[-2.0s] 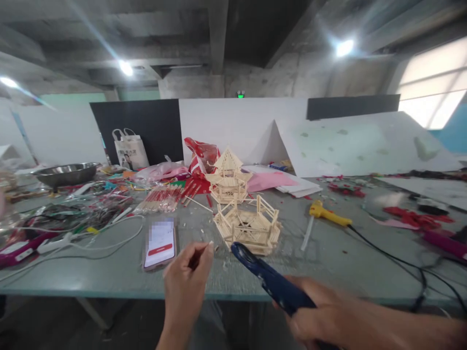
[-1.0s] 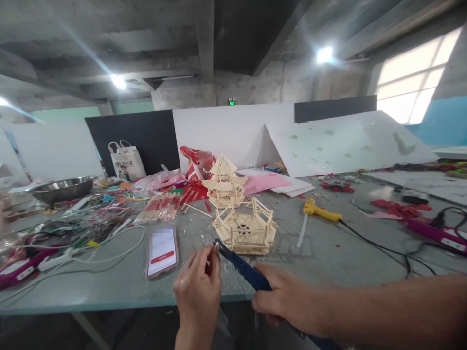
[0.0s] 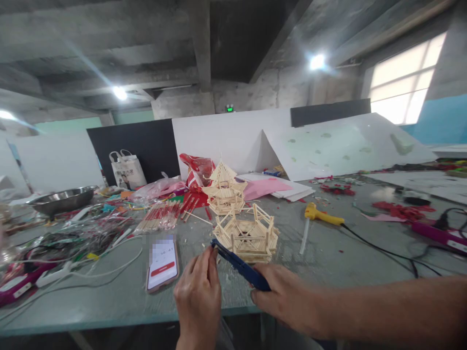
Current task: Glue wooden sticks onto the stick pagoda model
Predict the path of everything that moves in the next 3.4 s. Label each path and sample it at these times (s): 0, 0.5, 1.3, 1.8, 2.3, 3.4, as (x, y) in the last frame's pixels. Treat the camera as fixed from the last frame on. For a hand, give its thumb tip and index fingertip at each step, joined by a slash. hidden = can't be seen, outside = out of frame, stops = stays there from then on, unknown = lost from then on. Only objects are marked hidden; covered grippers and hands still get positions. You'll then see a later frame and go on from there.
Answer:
blue-handled cutting pliers: (246, 270) (242, 263) (242, 180) (268, 160) (276, 196) (274, 214)
left hand: (212, 257)/(212, 249) (210, 257)/(210, 248) (220, 170)/(218, 171) (237, 155)/(235, 161) (267, 221)/(263, 226) (263, 234)/(260, 237)
right hand: (260, 301)/(257, 299) (256, 284)/(253, 281) (242, 189)/(252, 193) (260, 160)/(267, 174) (275, 199)/(277, 198) (272, 201)/(274, 198)

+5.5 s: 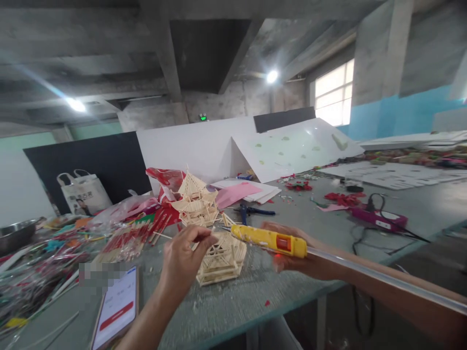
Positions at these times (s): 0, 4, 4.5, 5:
yellow hot glue gun: (274, 242) (290, 216) stops
left hand: (213, 238)/(210, 238) (223, 240)/(223, 242) (224, 247)/(225, 250) (221, 251)/(222, 253)
right hand: (275, 269)/(273, 253) (289, 213)/(295, 215) (273, 220)/(271, 216) (268, 232)/(265, 225)

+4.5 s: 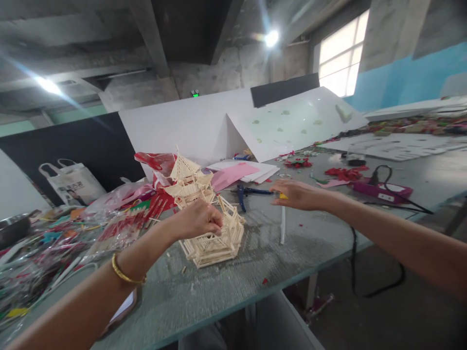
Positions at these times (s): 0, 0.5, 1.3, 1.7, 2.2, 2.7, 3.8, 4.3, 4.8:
left hand: (219, 232)/(221, 234) (217, 235)/(217, 237) (216, 234)/(218, 237) (213, 232)/(214, 237) (212, 230)/(213, 236) (212, 231)/(212, 237) (213, 231)/(214, 238) (212, 231)/(214, 238) (181, 222)/(184, 224)
right hand: (272, 200)/(270, 195) (267, 213)/(263, 205) (237, 236)/(229, 223) (230, 237)/(222, 231) (229, 235)/(223, 230) (229, 236)/(222, 231) (231, 235)/(225, 232) (231, 235)/(226, 232) (264, 251)/(261, 248)

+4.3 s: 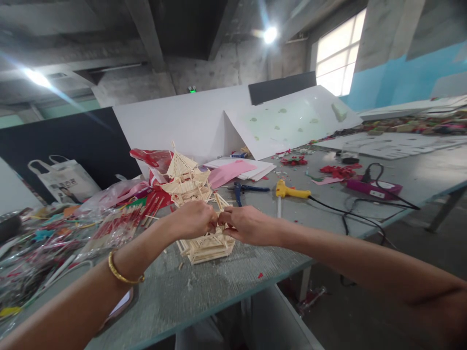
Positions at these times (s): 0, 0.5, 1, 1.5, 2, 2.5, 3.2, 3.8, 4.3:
hexagonal wooden stick pagoda base: (207, 239) (207, 239) (207, 239) (207, 239) (210, 234) (209, 237) (209, 229) (216, 228) (216, 229)
left hand: (209, 227)/(211, 234) (178, 219)/(180, 221) (171, 239)/(174, 234) (173, 230)/(175, 224) (176, 241)/(182, 231) (174, 250)/(180, 239) (190, 263)/(191, 254) (207, 272)/(205, 261) (124, 296)/(130, 285)
right hand: (228, 231)/(223, 228) (260, 246)/(257, 244) (249, 259)/(245, 251) (253, 256)/(246, 258) (248, 251)/(246, 254) (248, 242)/(244, 243) (237, 209)/(241, 206) (232, 201)/(235, 201) (281, 235)/(284, 240)

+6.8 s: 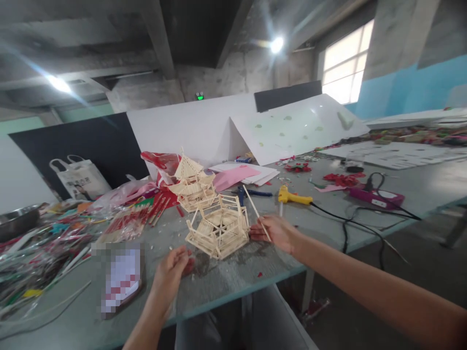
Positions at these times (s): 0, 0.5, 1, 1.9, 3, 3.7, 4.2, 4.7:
long wooden stick: (256, 212) (248, 212) (227, 222) (220, 231) (217, 226) (223, 224) (227, 224) (228, 224)
left hand: (190, 253)/(188, 249) (163, 255)/(165, 251) (182, 241)/(180, 235) (194, 228)/(192, 236) (196, 224)/(195, 229) (210, 228)/(209, 234) (219, 226)/(213, 235) (220, 226)/(212, 234)
right hand: (258, 221)/(260, 224) (259, 230)/(261, 238) (250, 217)/(252, 224) (245, 227)/(248, 232) (239, 224)/(243, 229) (238, 223)/(241, 226) stops

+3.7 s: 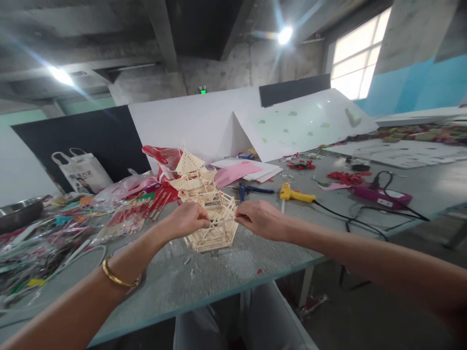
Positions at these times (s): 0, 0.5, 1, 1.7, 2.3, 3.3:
left hand: (209, 223)/(208, 229) (219, 222)/(211, 230) stops

